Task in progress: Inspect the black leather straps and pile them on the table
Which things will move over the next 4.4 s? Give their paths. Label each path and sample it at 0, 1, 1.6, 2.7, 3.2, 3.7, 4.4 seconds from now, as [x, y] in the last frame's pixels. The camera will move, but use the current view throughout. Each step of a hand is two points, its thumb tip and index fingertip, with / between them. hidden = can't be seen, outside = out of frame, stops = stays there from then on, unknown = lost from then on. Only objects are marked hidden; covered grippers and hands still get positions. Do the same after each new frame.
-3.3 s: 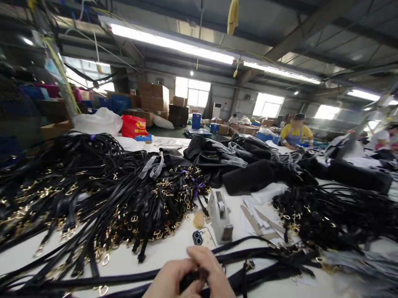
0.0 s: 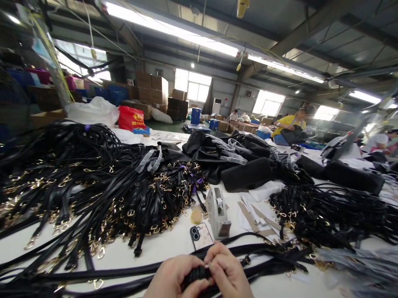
right hand: [212, 264]/[211, 285] [210, 263]/[213, 278] [212, 263]/[212, 278] [215, 271]/[215, 280] [214, 269]/[215, 283] [213, 267]/[213, 278] [211, 273]/[213, 282]

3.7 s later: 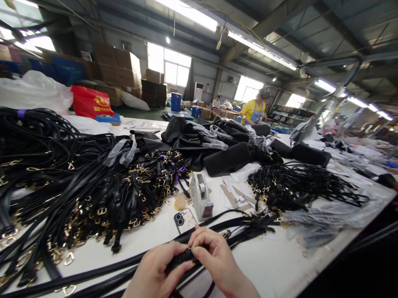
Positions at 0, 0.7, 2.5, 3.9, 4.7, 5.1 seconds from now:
black leather strap with gold buckle: [190, 254] [191, 253] [186, 247] [170, 269] [137, 278] [122, 285]
left hand: [188, 262]/[187, 256] [196, 266]/[189, 261] [186, 252]/[189, 247] [175, 273]/[153, 296] [78, 286]/outside outside
right hand: [191, 249]/[192, 258] [191, 253]/[193, 261] [190, 252]/[187, 249] [190, 272]/[187, 262] [187, 260]/[186, 254] [178, 262]/[175, 240]

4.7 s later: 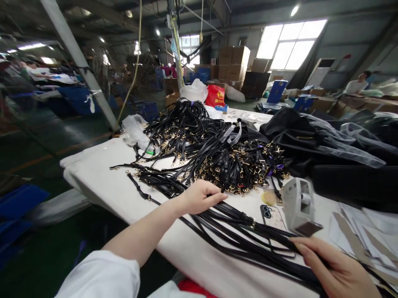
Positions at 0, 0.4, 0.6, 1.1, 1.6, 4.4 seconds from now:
black leather strap with gold buckle: [252, 223] [233, 219] [250, 228] [251, 229] [256, 233] [228, 208]
left hand: [229, 200]/[212, 208] [218, 213]/[210, 212] [250, 246]/[240, 236] [240, 234]/[242, 227] [252, 244]/[252, 230] [224, 172]/[226, 181]
right hand: [297, 249]/[289, 243] [271, 242]/[269, 222] [245, 242]/[242, 234] [260, 235]/[261, 255] [261, 236]/[263, 256] [247, 237]/[244, 221]

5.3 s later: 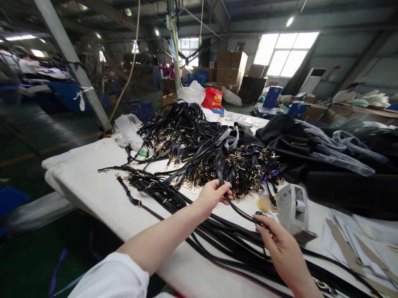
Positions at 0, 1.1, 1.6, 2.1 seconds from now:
black leather strap with gold buckle: [248, 218] [254, 226] [268, 234] [268, 234]
left hand: [233, 182]/[230, 187] [246, 240]/[243, 235] [173, 188]/[162, 192] [259, 267]/[253, 270]
right hand: [259, 227]/[253, 219] [249, 243]/[246, 239] unknown

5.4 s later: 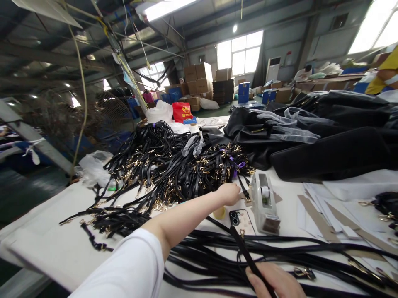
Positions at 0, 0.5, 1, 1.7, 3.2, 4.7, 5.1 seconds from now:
long black leather strap: hidden hidden [256, 258] [272, 260] hidden [241, 273] [229, 270]
brown cardboard strip: [243, 195] [238, 197] [234, 198] [245, 175] hidden hidden hidden
short black buckle strap: hidden hidden hidden hidden hidden [191, 262] [184, 270]
left hand: [242, 201]/[239, 196] [235, 198]/[230, 197] [224, 213]/[219, 213] [245, 188]/[242, 188] [211, 192]/[215, 188] [190, 268]/[203, 259] [177, 281]/[193, 276]

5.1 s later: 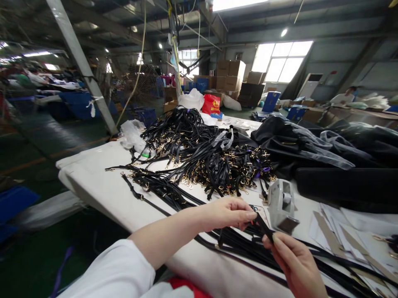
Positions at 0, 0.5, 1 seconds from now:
long black leather strap: [269, 234] [260, 228] [300, 235]
left hand: [263, 216]/[253, 225] [264, 236]/[258, 236] [261, 229]/[261, 234]
right hand: [273, 238]/[265, 241] [265, 229]/[259, 237] [334, 242]/[309, 232]

